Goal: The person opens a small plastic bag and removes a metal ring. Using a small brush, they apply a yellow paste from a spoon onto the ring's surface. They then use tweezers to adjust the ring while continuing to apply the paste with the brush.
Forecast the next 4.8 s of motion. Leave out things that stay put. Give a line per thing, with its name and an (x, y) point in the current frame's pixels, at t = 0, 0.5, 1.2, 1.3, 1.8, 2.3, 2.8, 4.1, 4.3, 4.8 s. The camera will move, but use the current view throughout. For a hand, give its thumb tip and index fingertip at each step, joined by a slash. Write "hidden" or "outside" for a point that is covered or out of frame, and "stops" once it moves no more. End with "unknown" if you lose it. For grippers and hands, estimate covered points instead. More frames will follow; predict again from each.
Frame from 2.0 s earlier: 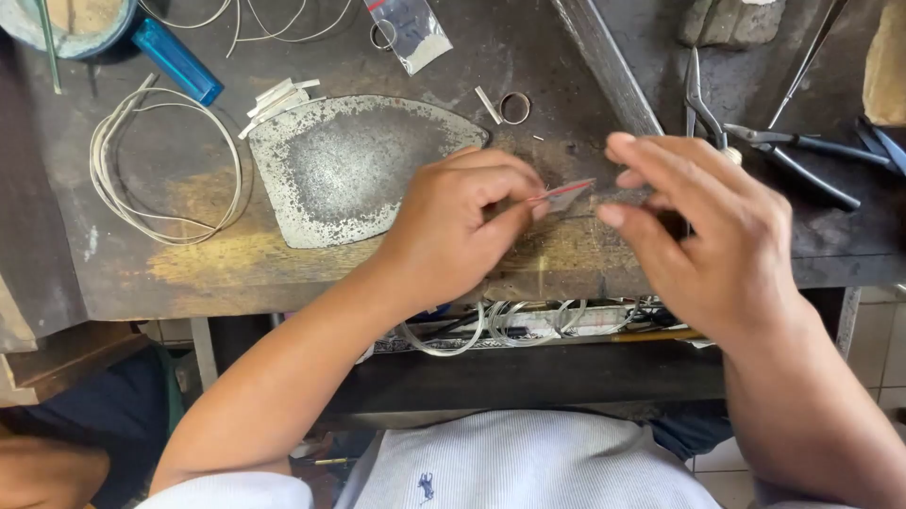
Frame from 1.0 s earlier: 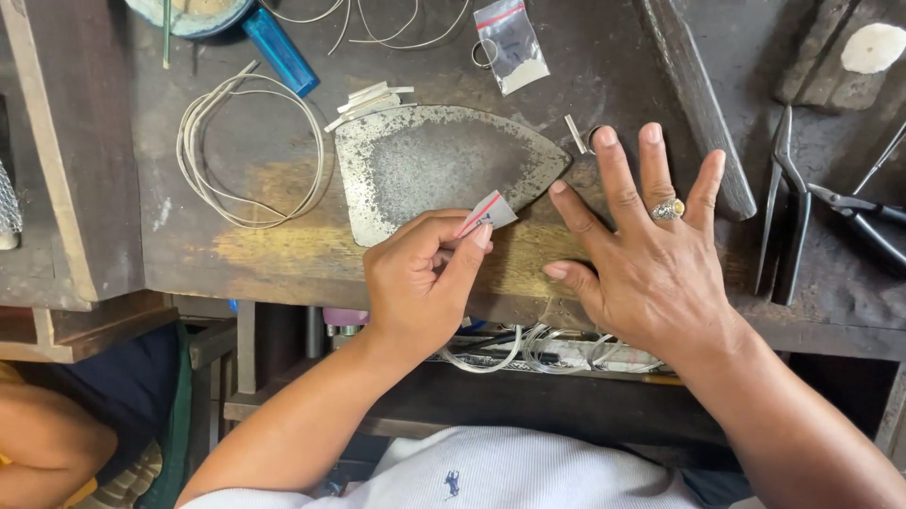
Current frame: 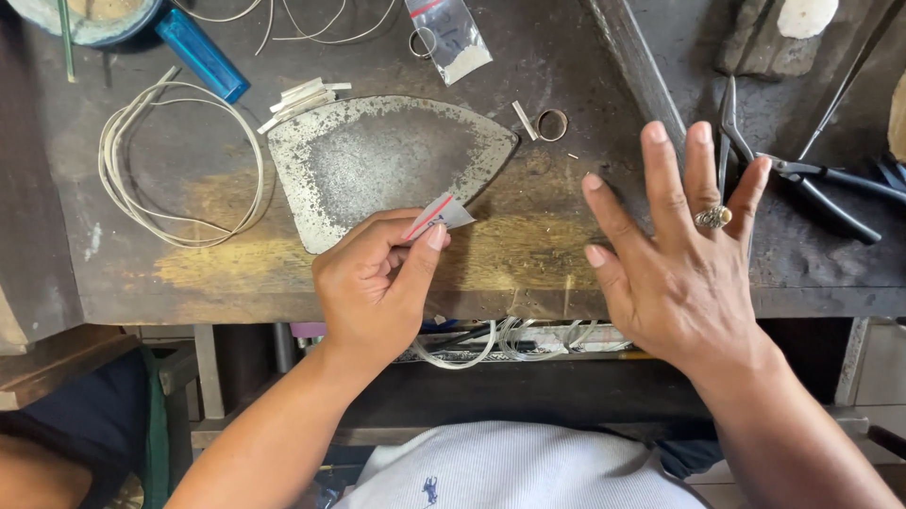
small zip bag with red stripe and blue numbers: (440, 216) (444, 218) (495, 255) (532, 277) (566, 311) (573, 276) (609, 278) (602, 286) (613, 273) (599, 256)
left hand: (436, 233)/(439, 231) (441, 231)/(444, 233) (496, 268)/(502, 266) (522, 293)/(525, 292) (565, 304)/(556, 309) (565, 274)/(566, 271) (604, 270)/(602, 270) (608, 270)/(599, 274) (602, 275)/(581, 279) (583, 278)/(573, 284)
right hand: (591, 240)/(583, 176) (606, 275)/(598, 223) (683, 297)/(691, 246) (658, 287)/(667, 253) (589, 294)/(574, 286) (593, 265)/(597, 270) (623, 270)/(648, 281) (615, 284)/(621, 263) (623, 282)/(629, 279) (625, 262)/(628, 255)

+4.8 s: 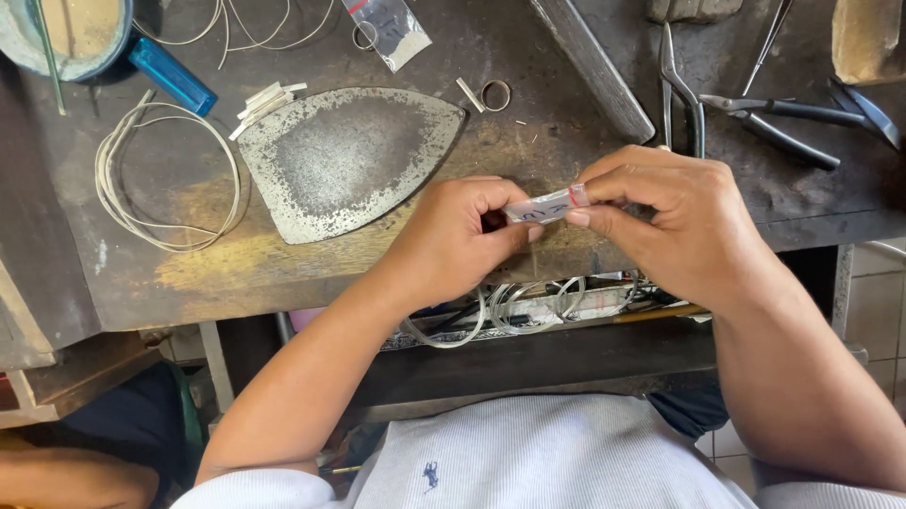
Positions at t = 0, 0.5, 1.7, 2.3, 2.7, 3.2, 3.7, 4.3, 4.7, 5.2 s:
small zip bag with red stripe and blue numbers: (546, 208) (544, 196) (540, 193) (538, 186) (529, 171) (536, 175) (540, 186) (535, 203) (545, 212) (539, 196)
left hand: (537, 233)/(527, 238) (525, 217)/(522, 229) (529, 208)/(533, 210) (527, 206)/(525, 214) (523, 196)/(525, 199) (540, 217)/(544, 215) (548, 235)/(559, 207) (542, 215)/(541, 212) (530, 210)/(546, 206) (517, 201)/(530, 209)
right hand: (569, 210)/(571, 203) (578, 206)/(568, 198) (617, 201)/(609, 159) (611, 203)/(603, 168) (611, 205)/(602, 170) (632, 206)/(626, 162) (585, 196)/(587, 199) (554, 209)/(556, 215) (565, 204)/(569, 213) (562, 193)/(555, 201)

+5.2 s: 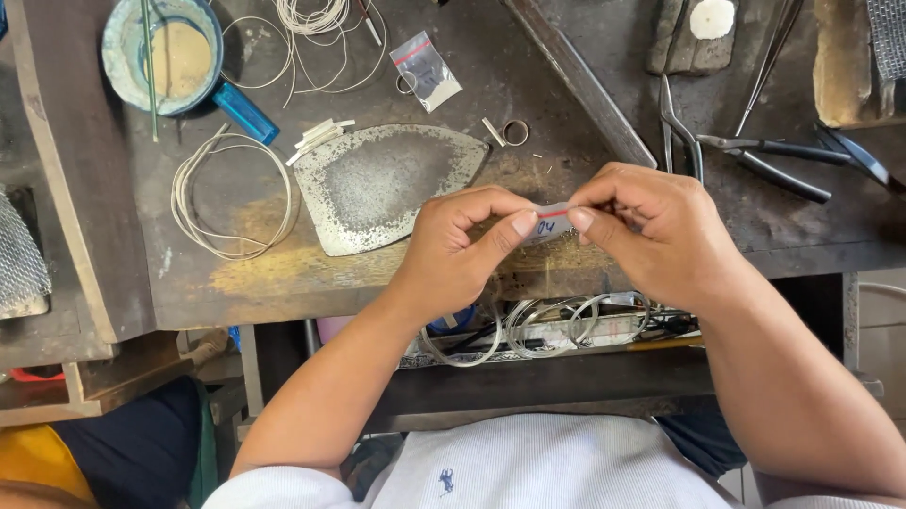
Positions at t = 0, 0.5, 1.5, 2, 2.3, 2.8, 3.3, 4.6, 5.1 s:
small zip bag with red stripe and blue numbers: (552, 222) (539, 235) (471, 183) stops
thin brown paintbrush: (369, 20) (369, 20) (369, 20) outside (401, 95) (481, 309) (481, 302) outside outside
left hand: (532, 218)/(543, 226) (517, 241)/(526, 243) (348, 222)/(357, 231) (339, 224)/(351, 236) (330, 220)/(344, 220) (419, 271)/(429, 280) (437, 291)/(426, 320) (476, 293)/(445, 315) (472, 286)/(436, 306)
right hand: (571, 214)/(565, 221) (535, 229)/(533, 229) (383, 61)/(381, 56) outside/(368, 21) (419, 136)/(423, 135) (537, 303)/(515, 325) (536, 329)/(513, 307) outside outside

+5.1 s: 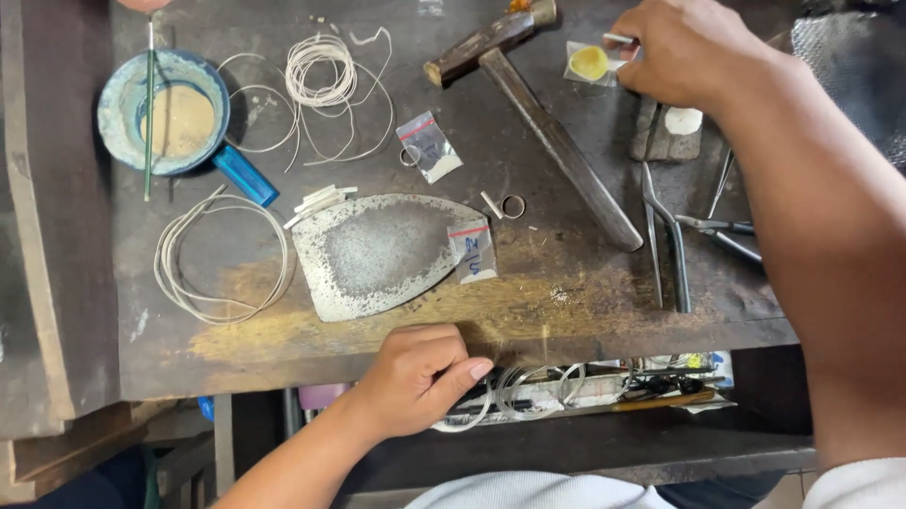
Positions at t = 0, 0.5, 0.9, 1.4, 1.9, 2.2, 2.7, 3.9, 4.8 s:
thin brown paintbrush: (623, 40) (710, 79) (548, 380) (632, 319) (601, 255) (587, 218) (515, 209) (401, 131) (536, 332)
small white spoon of yellow paste: (592, 62) (650, 73) (501, 354) (561, 294) (570, 244) (559, 220) (546, 234) stops
small plain clear plastic bag: (593, 64) (652, 80) (503, 354) (458, 313) (459, 309) stops
silver ring: (409, 156) (409, 156) (409, 156) (409, 156) (409, 156) (409, 156) (409, 156) (393, 138) (475, 325)
left hand: (483, 362)/(444, 380) (474, 363)/(457, 378) (472, 350)/(490, 353) (431, 316)/(433, 304) (439, 316)/(425, 284) (435, 315)/(423, 283) (430, 313)/(420, 285) (417, 314)/(416, 292) (466, 341)/(470, 325)
right hand: (627, 71)/(616, 51) (682, 107)/(676, 81) (568, 352)/(523, 337) (608, 303)/(593, 285) (628, 250)/(603, 231) (587, 208)/(560, 188) (513, 225)/(510, 181) (403, 141)/(397, 138) (488, 344)/(480, 313)

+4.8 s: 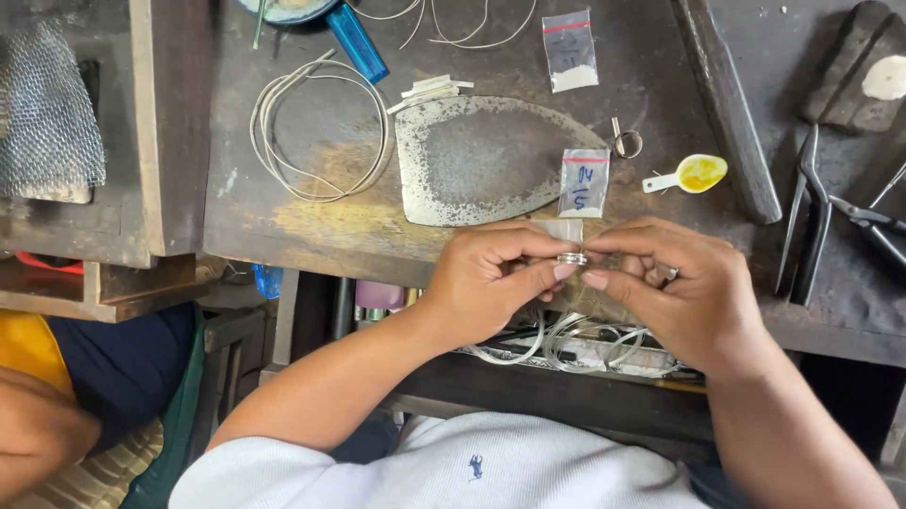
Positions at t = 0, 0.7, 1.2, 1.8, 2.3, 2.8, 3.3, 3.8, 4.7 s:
thin brown paintbrush: (670, 273) (680, 287) (675, 288) (671, 297) (668, 291) (699, 269) (669, 154) (637, 149) (690, 320)
wide darker metal ring: (627, 144) (627, 144) (627, 144) (627, 144) (627, 144) (627, 144) (627, 146) (625, 146) (657, 292)
right hand: (585, 280)/(586, 246) (603, 268)/(602, 250) (596, 274)/(597, 255) (588, 280)/(593, 265) (592, 271)/(595, 256) (623, 245)/(626, 229) (655, 166)/(639, 131) (635, 159)/(627, 138) (665, 311)/(667, 275)

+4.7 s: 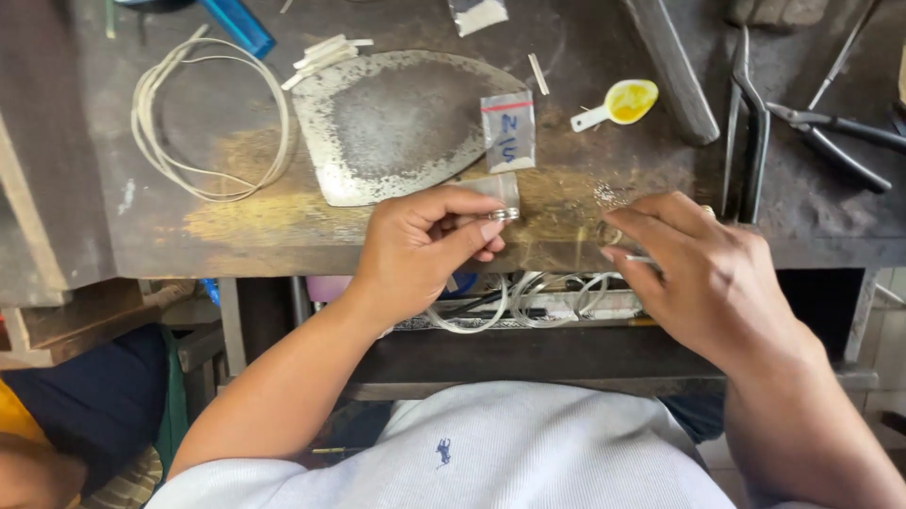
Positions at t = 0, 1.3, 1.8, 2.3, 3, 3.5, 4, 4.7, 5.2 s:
thin brown paintbrush: (637, 259) (694, 259) (697, 272) (810, 198) (725, 87) (748, 115) (717, 113) (718, 113) (734, 166)
silver ring: (504, 213) (501, 185) stops
wide darker metal ring: (610, 233) (609, 269) (600, 254) (575, 241) (573, 224) (573, 224) (575, 224) (572, 223) (563, 223)
left hand: (497, 230)/(501, 210) (601, 274)/(620, 237) (595, 260)/(600, 242) (568, 250)/(570, 241) (565, 235)/(567, 226) (566, 235)/(567, 227) (566, 236)/(567, 224) (566, 233)/(565, 222) (557, 233)/(560, 223)
right hand: (612, 253)/(609, 215) (631, 283)/(603, 248) (607, 266)/(609, 243) (759, 197)/(716, 176) (698, 82)/(701, 74) (723, 107)/(714, 128) (694, 107)/(695, 104) (699, 107)/(696, 105) (744, 167)/(721, 153)

